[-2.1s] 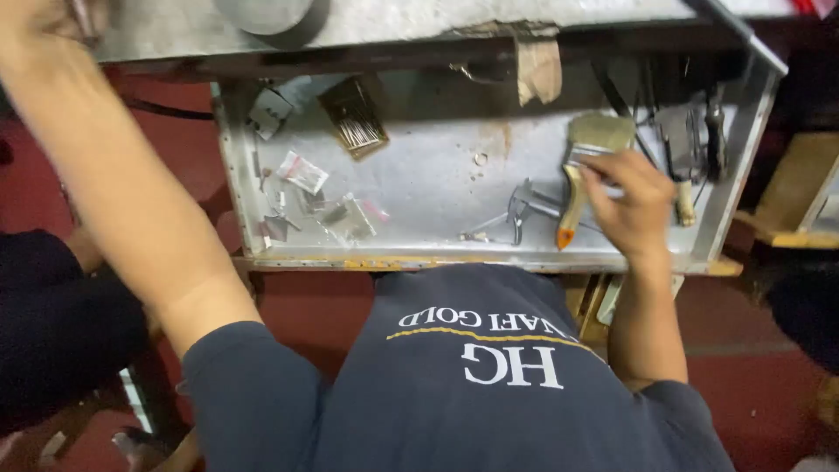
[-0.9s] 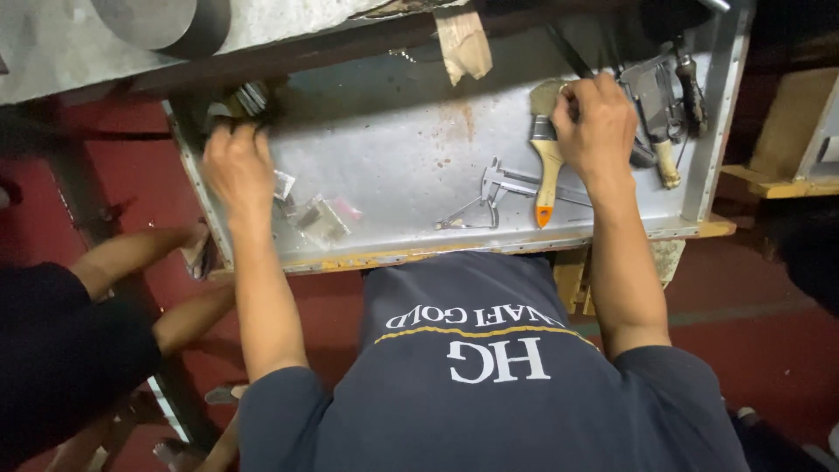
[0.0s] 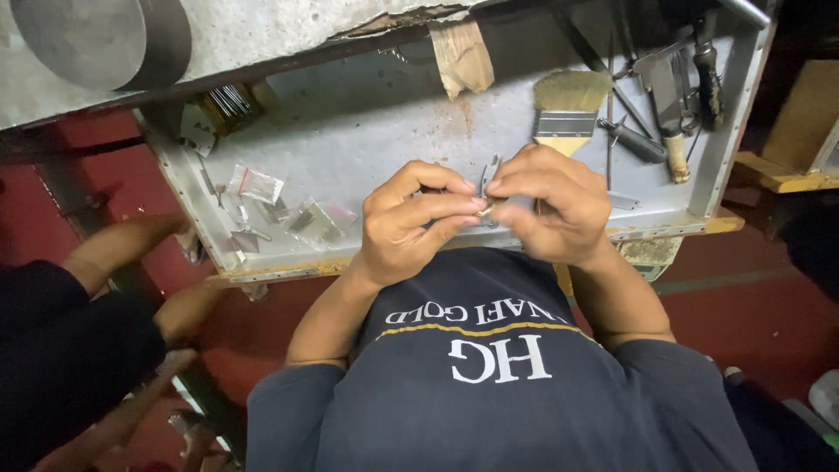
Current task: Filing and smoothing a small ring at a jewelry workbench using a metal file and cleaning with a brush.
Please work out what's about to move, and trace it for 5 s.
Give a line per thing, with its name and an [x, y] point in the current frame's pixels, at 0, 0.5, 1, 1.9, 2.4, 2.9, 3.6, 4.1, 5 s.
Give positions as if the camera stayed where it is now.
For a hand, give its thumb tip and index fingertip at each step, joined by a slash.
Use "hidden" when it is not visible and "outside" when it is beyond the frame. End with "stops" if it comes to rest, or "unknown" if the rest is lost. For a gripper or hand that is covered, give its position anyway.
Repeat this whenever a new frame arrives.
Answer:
small gold ring: [485, 208] [471, 196] [467, 202] [468, 201] [468, 200] [468, 199] [452, 194] [436, 178] [428, 161]
pointed metal hand file: [606, 76] [606, 76] [606, 76] [606, 76] [606, 76] [606, 76] [606, 76] [599, 80] [591, 85]
left hand: [477, 213]/[480, 199] [459, 200]/[465, 181] [470, 198]/[468, 171] [475, 217]/[428, 180] [475, 216]/[425, 176] [477, 213]/[426, 174] [467, 207]/[429, 186] [443, 186]/[433, 174] [439, 179]/[387, 145]
right hand: [497, 201]/[497, 179] [482, 201]/[481, 201] [468, 211]/[469, 215] [482, 203]/[477, 192] [480, 202]/[478, 193] [481, 200]/[479, 192] [499, 177]/[493, 180] [497, 247]/[507, 251] [619, 121]/[623, 115]

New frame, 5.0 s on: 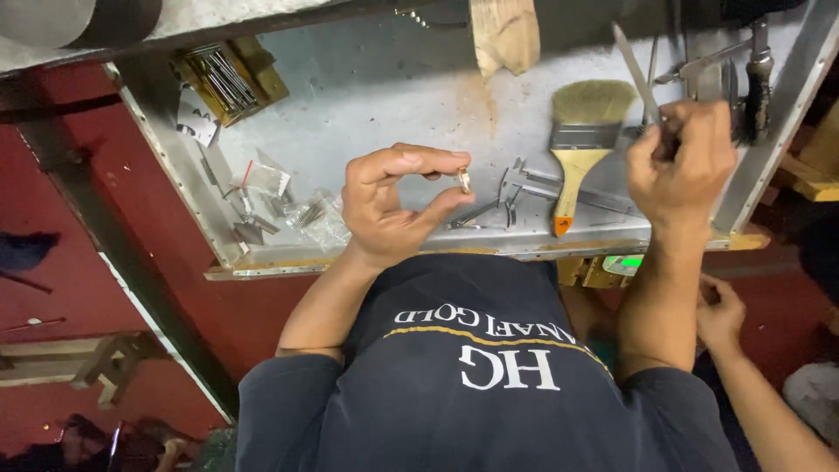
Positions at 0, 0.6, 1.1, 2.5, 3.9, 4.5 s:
small gold ring: [464, 181] [469, 180] [487, 208] [491, 255] [482, 93] [477, 94]
pointed metal hand file: [641, 84] [549, 100] [551, 164] [542, 254] [518, 105] [497, 68]
left hand: [470, 195]/[418, 160] [480, 194]/[433, 162] [476, 208]/[481, 199] [486, 270]/[487, 254] [470, 106]/[468, 104] [472, 103]/[470, 105]
right hand: [665, 125]/[670, 119] [567, 134]/[568, 120] [509, 207]/[508, 199] [515, 245]/[508, 231] [531, 175]/[538, 156] [523, 145]/[525, 130]

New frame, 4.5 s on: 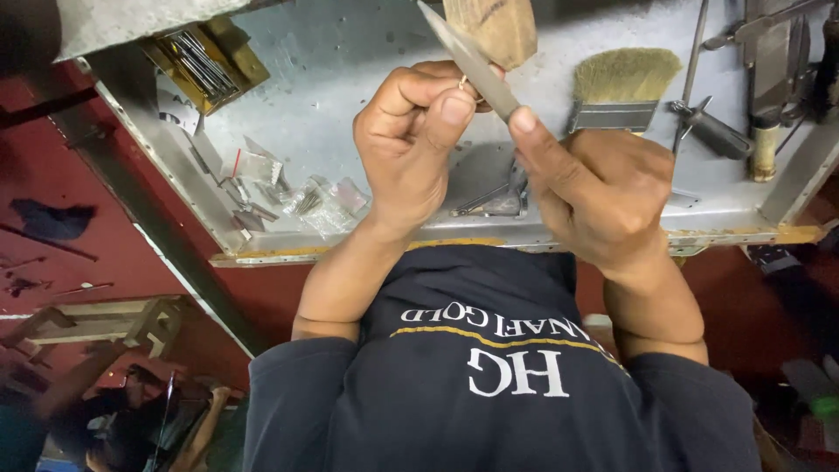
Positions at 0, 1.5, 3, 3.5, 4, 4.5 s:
pointed metal hand file: [480, 71] [493, 79] [490, 87] [467, 68] [503, 105] [508, 109]
right hand: [531, 138]/[530, 125] [542, 139]/[540, 130] [539, 144]/[539, 134] [535, 131]/[523, 120] [545, 151]/[546, 145] [551, 147]/[545, 145]

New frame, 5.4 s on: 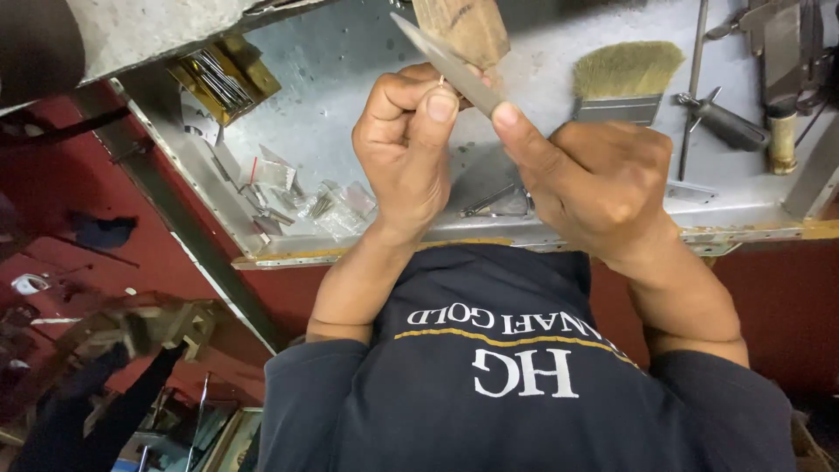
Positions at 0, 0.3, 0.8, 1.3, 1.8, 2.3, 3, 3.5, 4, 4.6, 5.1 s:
small gold ring: [446, 85] [452, 83] [465, 152] [496, 200] [513, 209] [500, 202] [498, 204] [498, 202] [499, 201] [502, 203] [511, 225]
pointed metal hand file: [456, 72] [486, 97] [562, 87] [583, 135] [580, 136] [578, 121] [578, 121] [579, 119] [578, 114] [580, 116] [590, 222]
left hand: [444, 99]/[444, 101] [445, 101]/[444, 99] [452, 141]/[469, 131] [482, 192]/[498, 174] [512, 230]/[512, 221] [505, 214]/[447, 181] [506, 219]/[433, 173] [509, 216]/[436, 169] [507, 214]/[439, 174] [508, 204]/[456, 183] [503, 230]/[497, 211]
right hand: [527, 125]/[511, 117] [543, 139]/[533, 135] [543, 169]/[577, 113] [507, 205]/[532, 175] [523, 196]/[534, 174] [519, 195]/[525, 172] [516, 200]/[524, 173] [519, 199]/[525, 172] [517, 196]/[525, 171] [519, 197]/[528, 173] [519, 225]/[525, 216]

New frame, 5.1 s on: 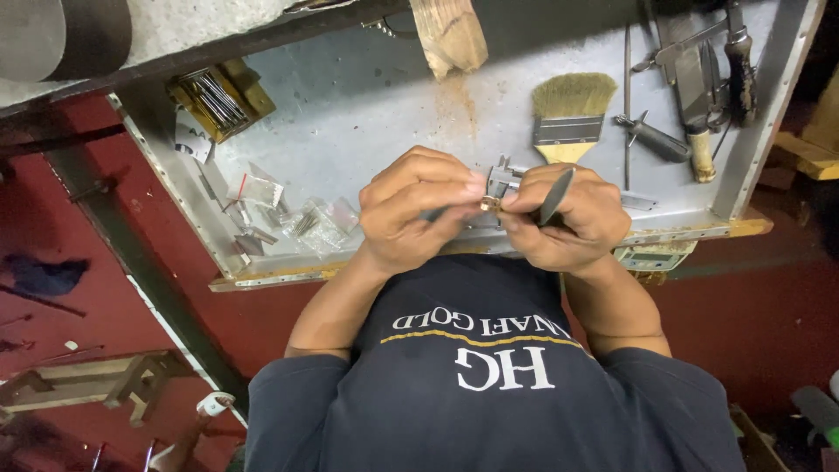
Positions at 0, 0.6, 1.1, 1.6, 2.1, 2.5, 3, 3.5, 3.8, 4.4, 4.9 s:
small gold ring: [490, 203] [489, 207] [496, 212] [494, 206] [491, 206] [490, 203] [439, 88] stops
pointed metal hand file: [554, 198] [554, 182] [569, 192] [582, 186] [580, 172] [574, 165] [501, 117] [463, 102] [474, 111] [441, 87] [474, 115]
left hand: [484, 206]/[479, 187] [477, 205]/[477, 197] [486, 205]/[484, 196] [487, 210]/[485, 197] [480, 208]/[480, 198] [479, 207]/[479, 197] [431, 104]/[435, 99] stops
right hand: [496, 205]/[501, 198] [499, 198]/[500, 192] [501, 202]/[500, 199] [505, 204]/[506, 196] [502, 204]/[505, 192] [503, 200]/[505, 190] [512, 164]/[524, 123] [495, 156]/[495, 134] [504, 160]/[504, 142] [491, 138]/[484, 124] [502, 161]/[505, 143]

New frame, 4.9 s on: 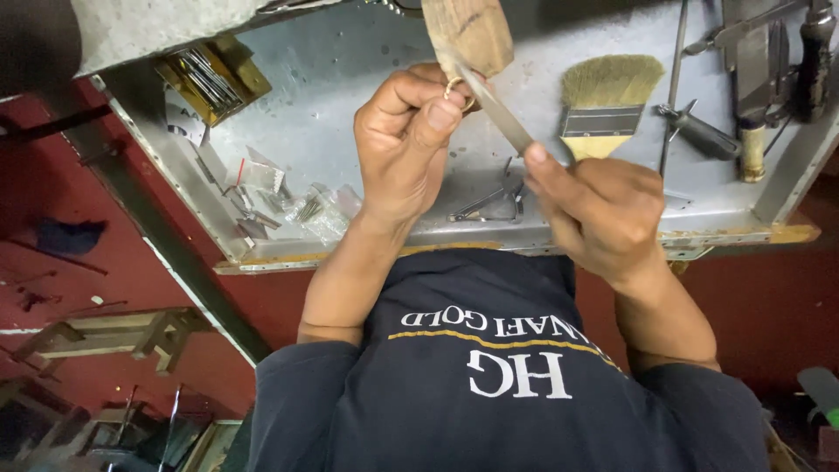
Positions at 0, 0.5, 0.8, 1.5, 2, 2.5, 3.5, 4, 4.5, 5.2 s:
small gold ring: [459, 93] [460, 92] [459, 89] [460, 89] [461, 90] [456, 91] [481, 190] [502, 205] stops
pointed metal hand file: [498, 111] [478, 93] [502, 112] [494, 104] [492, 102] [457, 63] [556, 90] [562, 102] [547, 101] [537, 113]
left hand: [451, 104]/[451, 104] [452, 103]/[451, 99] [452, 102]/[451, 99] [452, 101]/[450, 99] [452, 100]/[454, 98] [450, 101]/[452, 101] [469, 181]/[487, 162] [489, 215]/[491, 205] [485, 220]/[486, 207] [476, 209]/[481, 201]
right hand: [528, 163]/[533, 150] [523, 147]/[522, 135] [530, 161]/[532, 150] [527, 156]/[526, 142] [525, 151]/[522, 139] [511, 129]/[501, 115] [508, 189]/[524, 155] [529, 191]/[521, 178] [518, 192]/[506, 183] [501, 213]/[501, 179]

